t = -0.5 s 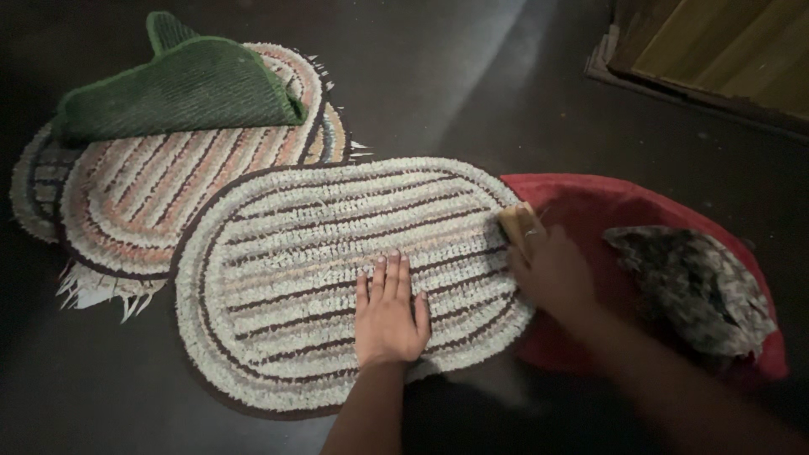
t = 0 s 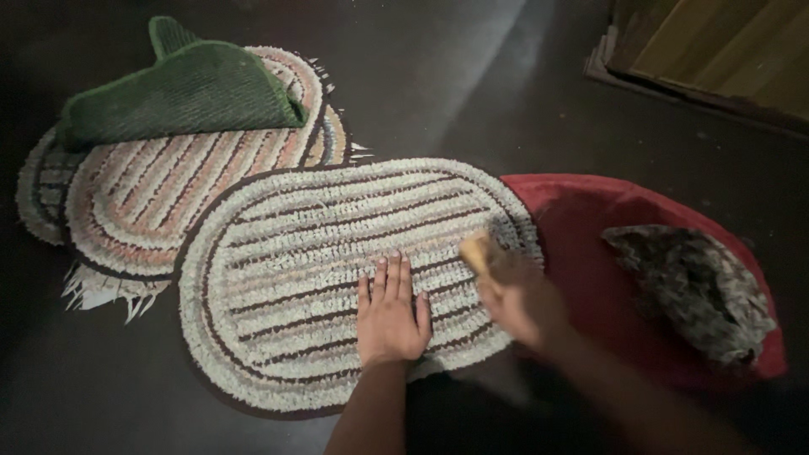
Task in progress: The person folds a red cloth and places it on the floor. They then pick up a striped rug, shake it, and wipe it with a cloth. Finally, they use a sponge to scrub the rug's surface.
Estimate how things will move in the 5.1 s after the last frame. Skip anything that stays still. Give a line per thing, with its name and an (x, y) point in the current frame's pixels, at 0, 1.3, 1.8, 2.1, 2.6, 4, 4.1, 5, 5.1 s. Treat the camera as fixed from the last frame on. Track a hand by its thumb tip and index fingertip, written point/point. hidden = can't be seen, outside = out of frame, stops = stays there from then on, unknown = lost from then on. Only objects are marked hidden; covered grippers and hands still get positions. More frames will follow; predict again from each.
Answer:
white and brown striped oval rug: (358, 286) (358, 286) (358, 286) (357, 291) (419, 65) (387, 245) (386, 244) (387, 254) (387, 254)
yellow scrub brush: (482, 257) (447, 278) (541, 227) (530, 220) hidden (302, 274) (299, 290) (381, 231) (413, 213)
left hand: (422, 294)/(402, 255) (425, 298)/(407, 255) (431, 293)/(405, 260) (435, 284)/(404, 250) outside (310, 291)/(285, 257) (320, 312)/(292, 276) (311, 316)/(279, 285) (313, 318)/(278, 288)
right hand: (479, 281)/(472, 246) (449, 304)/(445, 268) (532, 246)/(562, 228) (529, 217)/(529, 232) unknown

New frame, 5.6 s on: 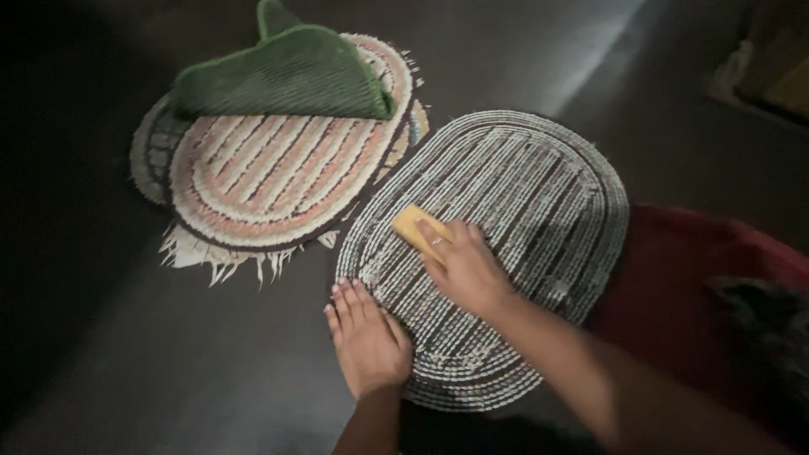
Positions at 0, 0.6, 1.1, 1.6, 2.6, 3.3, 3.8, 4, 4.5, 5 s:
yellow scrub brush: (422, 231) (381, 262) (393, 251) (383, 258) (400, 205) (385, 261) (434, 271) (447, 273) (497, 286) (545, 289)
left hand: (385, 314)/(351, 282) (387, 313)/(350, 283) (385, 314)/(352, 285) (389, 312)/(355, 283) (391, 313)/(359, 283) (394, 316)/(360, 283) (392, 315)/(360, 285) (396, 321)/(371, 284) (429, 337)/(400, 300) (466, 341)/(435, 302)
right hand: (427, 258)/(418, 224) (394, 291)/(379, 270) (402, 278)/(391, 245) (395, 281)/(384, 249) (402, 229)/(400, 195) (398, 282)/(394, 258) (437, 305)/(437, 282) (446, 307)/(455, 252) (480, 320)/(495, 263) (538, 319)/(547, 280)

